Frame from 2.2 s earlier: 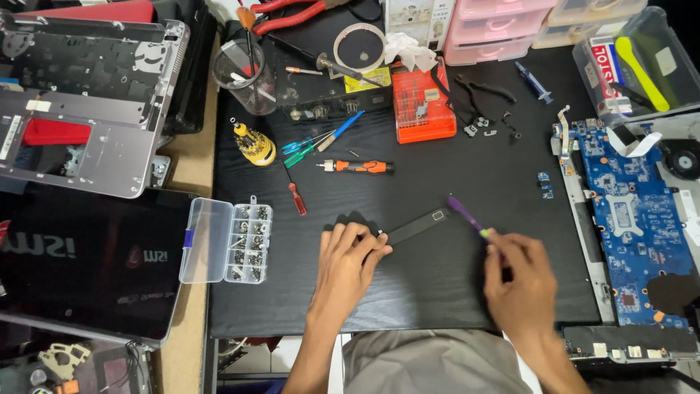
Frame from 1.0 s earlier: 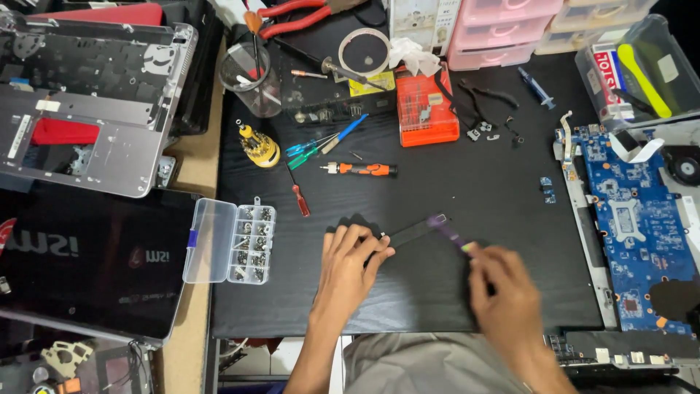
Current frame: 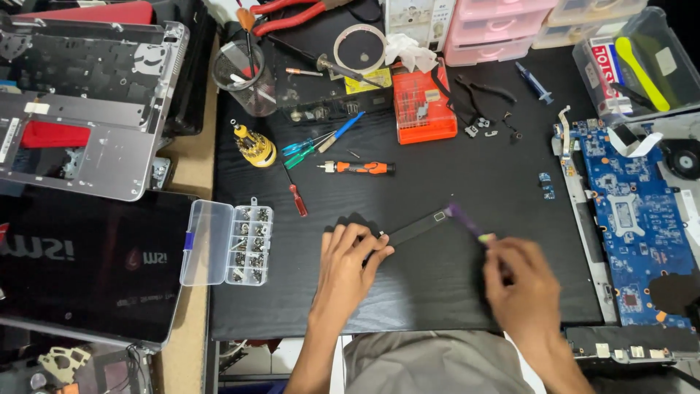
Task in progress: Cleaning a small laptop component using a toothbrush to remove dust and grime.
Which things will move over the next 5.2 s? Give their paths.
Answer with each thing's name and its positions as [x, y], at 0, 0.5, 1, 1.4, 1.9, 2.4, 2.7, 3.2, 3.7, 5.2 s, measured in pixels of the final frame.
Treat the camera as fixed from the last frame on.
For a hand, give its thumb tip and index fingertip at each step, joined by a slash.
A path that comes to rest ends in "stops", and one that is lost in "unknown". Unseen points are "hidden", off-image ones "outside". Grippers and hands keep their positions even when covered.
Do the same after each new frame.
purple and green toothbrush: [481, 238] [450, 253] [455, 249] [478, 241] [466, 246] [411, 271] [449, 248] [435, 252] [427, 255] [402, 274]
long black laptop speaker bar: [389, 240] [389, 238] [389, 240] [389, 240] [388, 240] [396, 236] [398, 236] [407, 229] stops
left hand: [392, 249]/[385, 245] [391, 247]/[384, 243] [390, 249]/[384, 243] [389, 247]/[384, 243] [385, 249]/[386, 240] [379, 259]/[379, 245] [381, 258]/[377, 246] [391, 249]/[389, 232] [373, 259]/[373, 246] [373, 270]/[364, 241]
right hand: [492, 254]/[488, 248] [458, 270]/[457, 270] [461, 267]/[464, 278] [484, 259]/[487, 261] [472, 265]/[474, 248] [424, 293]/[415, 269] [457, 273]/[453, 242] [447, 279]/[436, 250] [445, 280]/[428, 253] [420, 294]/[406, 273]

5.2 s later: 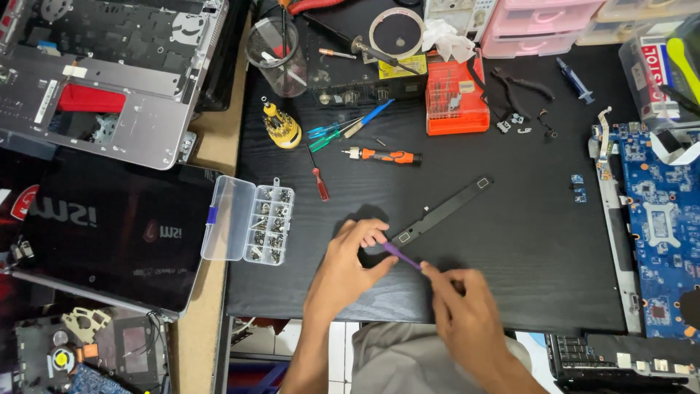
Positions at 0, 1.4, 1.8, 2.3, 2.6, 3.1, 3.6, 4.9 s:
purple and green toothbrush: [422, 268] [451, 261] [438, 273] [464, 245] [469, 236] [476, 228] [484, 233] [455, 245]
long black laptop speaker bar: [431, 219] [433, 218] [434, 218] [436, 224] [436, 224] [440, 226] [440, 229] [436, 234]
left hand: [395, 261]/[388, 231] [395, 251]/[401, 234] [396, 252]/[405, 234] [394, 251]/[408, 232] [394, 250]/[408, 236] [395, 250]/[411, 233] [383, 247]/[407, 233] [389, 242]/[421, 229]
right hand: [439, 289]/[427, 267] [475, 281]/[453, 258] [460, 291]/[439, 268] [493, 259]/[462, 241] [497, 243]/[467, 237] [520, 250]/[475, 224] [530, 262]/[483, 229] [485, 268]/[450, 241]

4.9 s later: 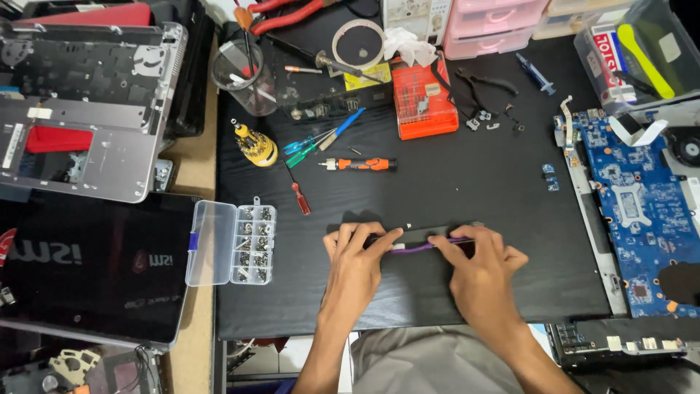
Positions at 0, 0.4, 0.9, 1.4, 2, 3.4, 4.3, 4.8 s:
purple and green toothbrush: [437, 244] [458, 244] [465, 246] [472, 243] [481, 248] [454, 247] [482, 244] [511, 226]
left hand: [372, 247]/[401, 232] [371, 251]/[401, 234] [375, 249]/[401, 234] [377, 246]/[402, 234] [371, 248]/[402, 233] [388, 249]/[407, 242] stops
right hand: [469, 263]/[431, 241] [502, 271]/[456, 242] [516, 263]/[464, 242] [517, 266]/[472, 238] [525, 278]/[484, 246] [477, 266]/[457, 242] [490, 265]/[488, 242] [517, 250]/[518, 225]

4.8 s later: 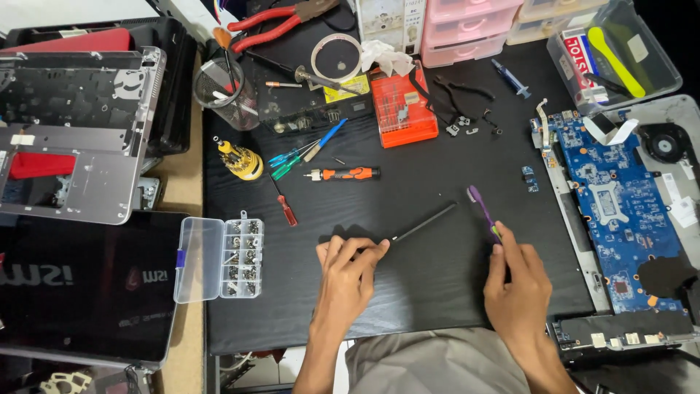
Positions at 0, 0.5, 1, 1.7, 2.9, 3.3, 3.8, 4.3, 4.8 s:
purple and green toothbrush: [493, 228] [491, 230] [492, 230] [486, 233] [410, 272] [416, 270] [414, 273] [435, 261] [438, 257]
left hand: [369, 254]/[389, 245] [368, 253]/[388, 244] [370, 253]/[389, 244] [369, 253]/[387, 245] [376, 251]/[374, 252] [375, 251]/[372, 259] [376, 252]/[371, 262] [373, 253]/[371, 263] [384, 257]/[377, 267]
right hand: [500, 251]/[500, 227] [498, 252]/[497, 227] [501, 251]/[496, 227] [493, 252]/[490, 230] [422, 290]/[415, 273] [426, 284]/[421, 273] [421, 288]/[417, 272] [441, 273]/[439, 259] [443, 271]/[442, 257]

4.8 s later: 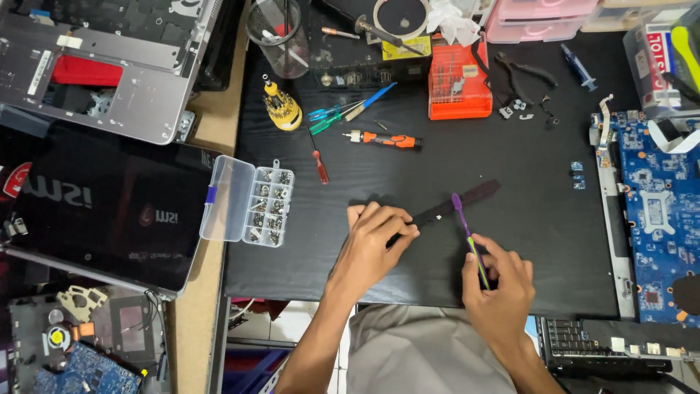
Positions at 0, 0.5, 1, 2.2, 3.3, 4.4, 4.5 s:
purple and green toothbrush: [470, 240] [462, 252] [460, 259] [430, 253] [517, 244] [498, 254] [499, 255]
left hand: [417, 230]/[409, 238] [406, 240]/[407, 223] [402, 234]/[401, 229] [395, 244]/[381, 214] [398, 238]/[400, 227] stops
right hand: [472, 254]/[474, 240] [470, 267]/[467, 253] [474, 273]/[461, 265] [439, 267]/[428, 253] [519, 261]/[521, 241] [500, 274]/[503, 253] [499, 275]/[502, 253]

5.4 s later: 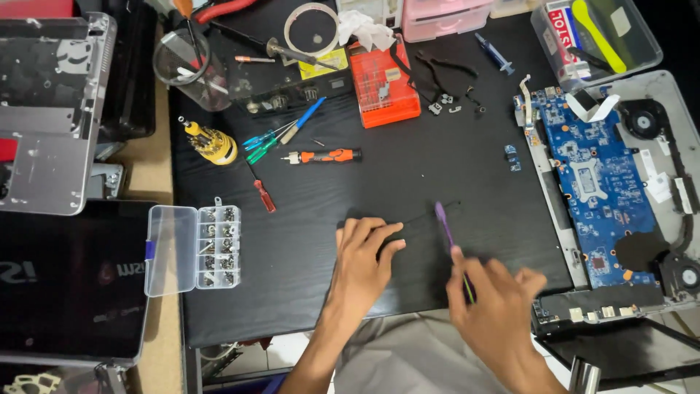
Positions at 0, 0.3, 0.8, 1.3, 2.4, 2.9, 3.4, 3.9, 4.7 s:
purple and green toothbrush: [453, 250] [451, 247] [451, 260] [455, 236] [441, 251] [432, 265] [440, 249] [446, 262] [434, 267]
right hand: [459, 268]/[452, 262] [455, 266]/[450, 255] [454, 277]/[449, 271] [457, 257]/[450, 246] [447, 269]/[440, 255] [437, 283]/[431, 273] [442, 270]/[436, 258] [450, 282]/[446, 271] [441, 289]/[436, 277]

